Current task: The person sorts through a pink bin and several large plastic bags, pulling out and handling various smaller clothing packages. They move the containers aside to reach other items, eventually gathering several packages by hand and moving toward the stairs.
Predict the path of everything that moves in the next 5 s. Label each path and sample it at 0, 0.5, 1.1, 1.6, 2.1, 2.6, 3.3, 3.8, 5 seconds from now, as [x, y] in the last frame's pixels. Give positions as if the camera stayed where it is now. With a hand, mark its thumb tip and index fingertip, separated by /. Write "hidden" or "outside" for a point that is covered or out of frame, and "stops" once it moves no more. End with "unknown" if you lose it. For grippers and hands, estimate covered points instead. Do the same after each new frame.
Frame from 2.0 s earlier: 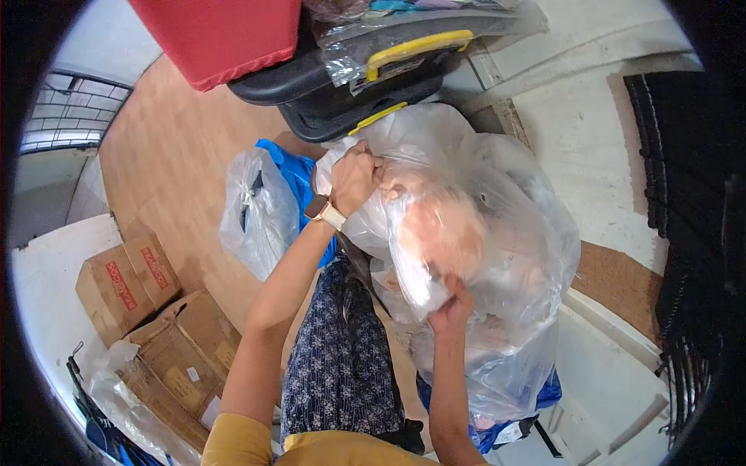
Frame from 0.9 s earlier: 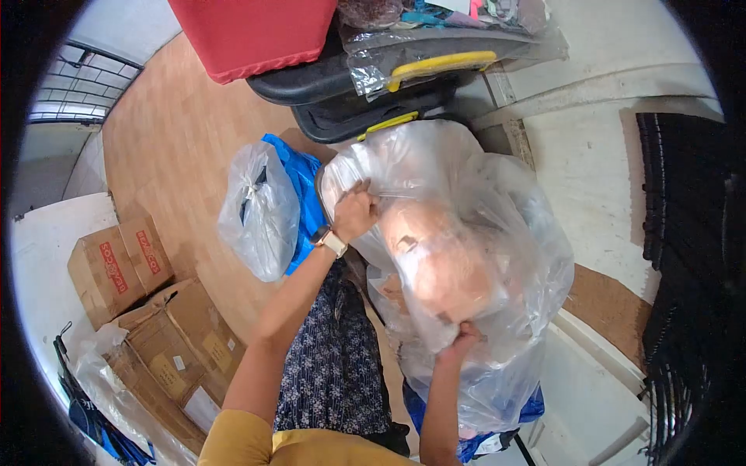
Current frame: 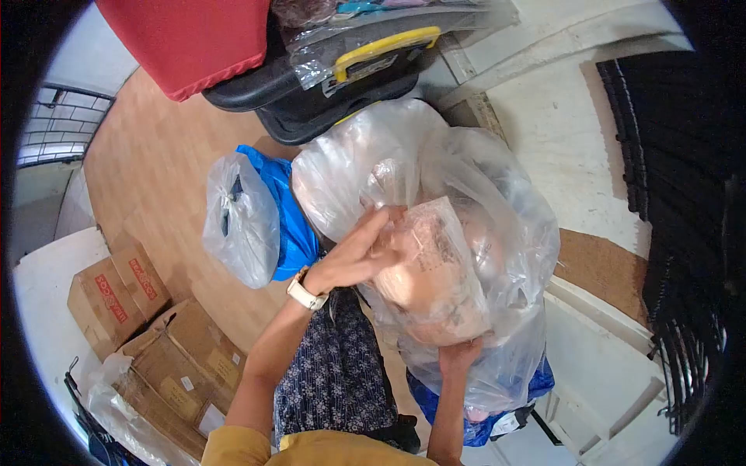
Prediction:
wrapped peach clothing package: [429, 275] [396, 297] [395, 309] [419, 379] [525, 458] [506, 407] [527, 420] stops
large clear bag of pale packages: [361, 163] [361, 163] [361, 163] [361, 163] [361, 163] [361, 163] [356, 168] [376, 168] [341, 193]
knotted clear bag of peach packages: [495, 221] [495, 221] [495, 221] [495, 221] [495, 221] [495, 221] [478, 227] [540, 263] [417, 156]
small wrapped peach clothing package: hidden hidden hidden hidden [396, 290] [396, 290] [396, 290] [396, 290] [406, 276]
left hand: [398, 254]/[403, 217] [399, 251]/[402, 219] [399, 255]/[404, 242] [362, 289]/[382, 273] [403, 362]/[406, 340] [385, 347]/[384, 335] [379, 246]/[374, 231] [316, 108]/[311, 91] [389, 286]/[382, 272]
right hand: [480, 330]/[469, 308] [481, 325]/[461, 307] [482, 329]/[457, 312] [489, 404]/[467, 378] outside [494, 433]/[487, 418] [514, 273]/[533, 257] [603, 335]/[601, 329] [455, 197]/[477, 152]

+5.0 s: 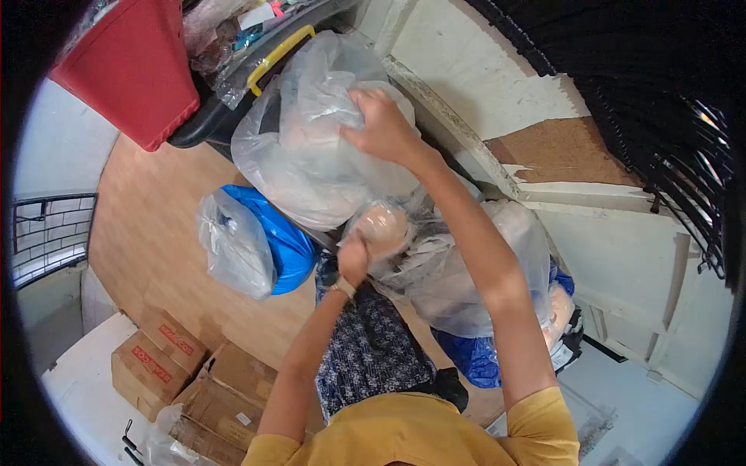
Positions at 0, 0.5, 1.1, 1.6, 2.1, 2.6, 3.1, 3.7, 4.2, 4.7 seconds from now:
knotted clear bag of peach packages: [344, 126] [357, 133] stops
small wrapped peach clothing package: [380, 228] [387, 219] [396, 207] stops
wrapped dark clothing package with white strips: [422, 259] [428, 265] [432, 287] [446, 291] [431, 283] [431, 289] [375, 282] [348, 272] [350, 277] [349, 282]
left hand: [368, 241]/[357, 232] [349, 198]/[342, 193] [396, 279]/[378, 256] [430, 322]/[423, 295] [408, 298]/[420, 281] [402, 303]/[412, 287] [341, 298]/[352, 287] [317, 281]/[328, 268] [321, 291]/[332, 276] [322, 297]/[334, 285]
right hand: [347, 126]/[350, 90] [438, 277]/[442, 268] [475, 307]/[476, 306] [491, 329]/[495, 320] [436, 329]/[443, 319] [435, 335]/[440, 325] [391, 334]/[400, 312] [448, 287]/[456, 275] [425, 206]/[445, 191] [419, 229]/[429, 212]

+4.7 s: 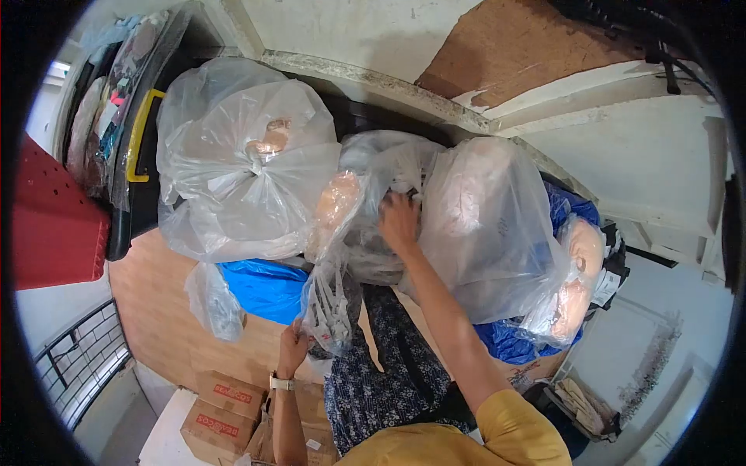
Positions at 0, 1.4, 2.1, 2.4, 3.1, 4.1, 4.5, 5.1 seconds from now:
wrapped dark clothing package with white strips: [330, 305] [369, 286] stops
long wrapped dark clothing package: hidden hidden hidden hidden hidden [388, 211] [388, 191] [330, 263]
open clear bag of dark packages: [385, 204] [392, 186] [401, 167] [391, 168] [387, 163] [384, 161] [386, 157] [386, 175]
left hand: [302, 336]/[310, 319] [328, 294]/[334, 277] [400, 198]/[396, 188] [349, 203]/[351, 189] [352, 203]/[347, 181] [391, 176]/[390, 178] [368, 228]/[368, 202] [314, 291]/[314, 251]
right hand: [382, 219]/[384, 195] [384, 216]/[382, 199] [393, 227]/[393, 209] [410, 191]/[411, 183] [355, 200]/[348, 178] [392, 256]/[391, 247] [422, 181]/[422, 178] [374, 293]/[360, 289]

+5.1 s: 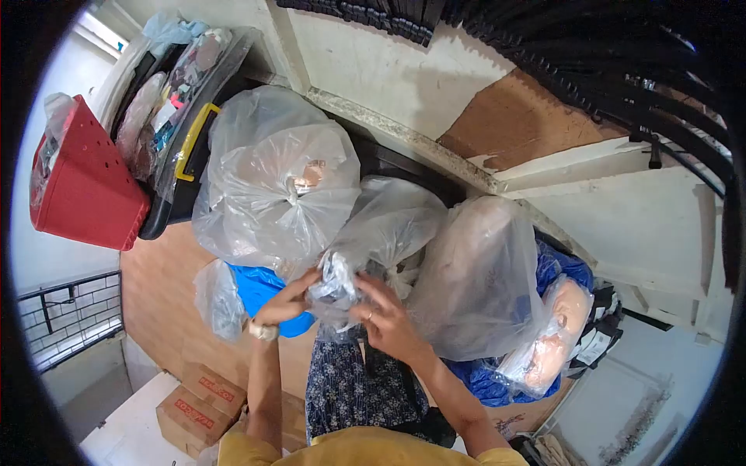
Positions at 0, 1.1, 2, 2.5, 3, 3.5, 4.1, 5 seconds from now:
long wrapped dark clothing package: [338, 285] [338, 290] [332, 326] [226, 330] [257, 386] [432, 360] [561, 340] [564, 345]
open clear bag of dark packages: [394, 224] [400, 242] [394, 239] hidden hidden hidden [386, 235] [386, 235]
left hand: [320, 306]/[327, 273] [289, 309]/[293, 307] [271, 382]/[274, 380] unknown
right hand: [368, 314]/[358, 309] [425, 232]/[427, 235] [423, 225]/[424, 230] [486, 284]/[348, 260] outside/[511, 417] [539, 403]/[547, 365] [550, 385]/[548, 378] [449, 369]/[475, 349]

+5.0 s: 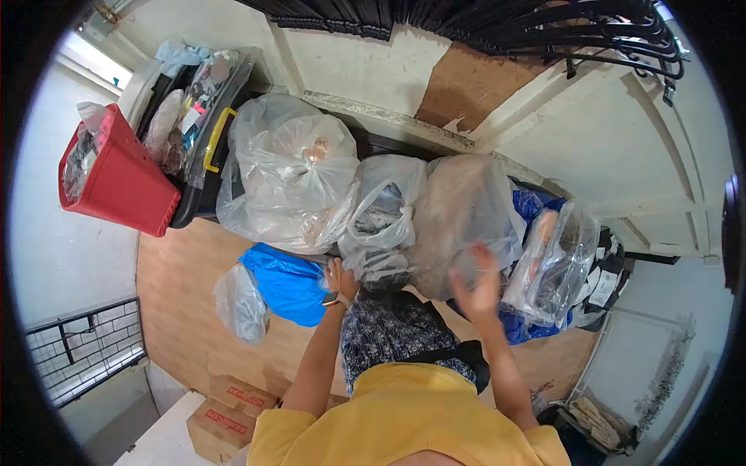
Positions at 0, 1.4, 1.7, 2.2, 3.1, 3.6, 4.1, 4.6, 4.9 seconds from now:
knotted clear bag of peach packages: [305, 163] [305, 163] [305, 163] [305, 163] [289, 158] [294, 151] [294, 136] [391, 159] [401, 157]
small wrapped peach clothing package: hidden [354, 215] [392, 187] [370, 175] [362, 181] hidden hidden hidden hidden
wrapped dark clothing package with white strips: [378, 268] [372, 304] [370, 297] [396, 220] [361, 233] stops
left hand: [358, 281]/[349, 270] [358, 339]/[350, 333] [354, 333]/[347, 326] [373, 227]/[366, 226] [304, 164]/[295, 154] [349, 189]/[337, 164] [309, 210]/[268, 211] [405, 221]/[392, 187] [378, 237]/[367, 216]
right hand: [456, 273]/[473, 250] [358, 224]/[365, 203] [412, 212]/[421, 191] [425, 183]/[429, 171] [351, 196]/[371, 162] [359, 151]/[362, 141] [346, 91]/[351, 73] [441, 183]/[443, 166] [450, 180]/[452, 166]

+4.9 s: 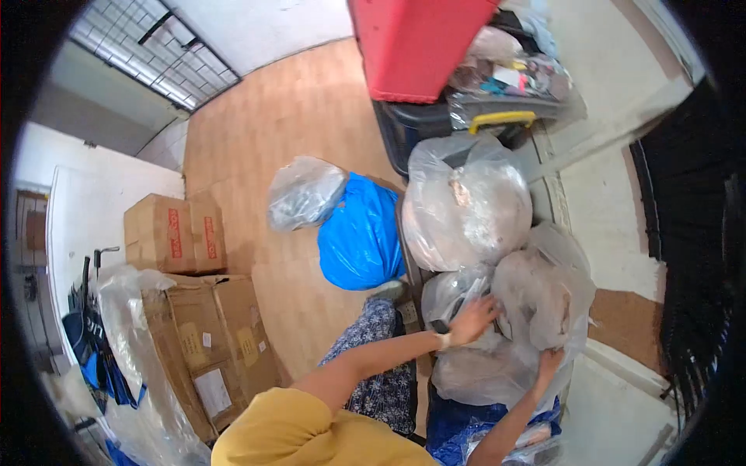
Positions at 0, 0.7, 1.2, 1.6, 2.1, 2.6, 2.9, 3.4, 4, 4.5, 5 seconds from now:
knotted clear bag of dark packages: [305, 193] [305, 193] [301, 191] [283, 195] [281, 234] [298, 243] [347, 240] [480, 236] [474, 203] [489, 203] [485, 210]
left hand: [485, 328]/[500, 311] [265, 238]/[257, 235] [288, 211]/[288, 214] [281, 227]/[281, 225] [248, 240]/[250, 242] [259, 226]/[274, 233] [277, 211]/[293, 205] [456, 204]/[460, 206] [449, 267]/[463, 263] [468, 256]/[455, 229] [486, 214]/[484, 212]
right hand: [546, 348]/[556, 341] [351, 266]/[369, 252] [294, 237]/[300, 232] [287, 200]/[304, 193] [282, 239]/[285, 244] [310, 291]/[317, 283] [385, 317]/[392, 313] [515, 365]/[541, 356] [434, 269]/[453, 258] [451, 276]/[454, 272] [494, 246]/[488, 235]

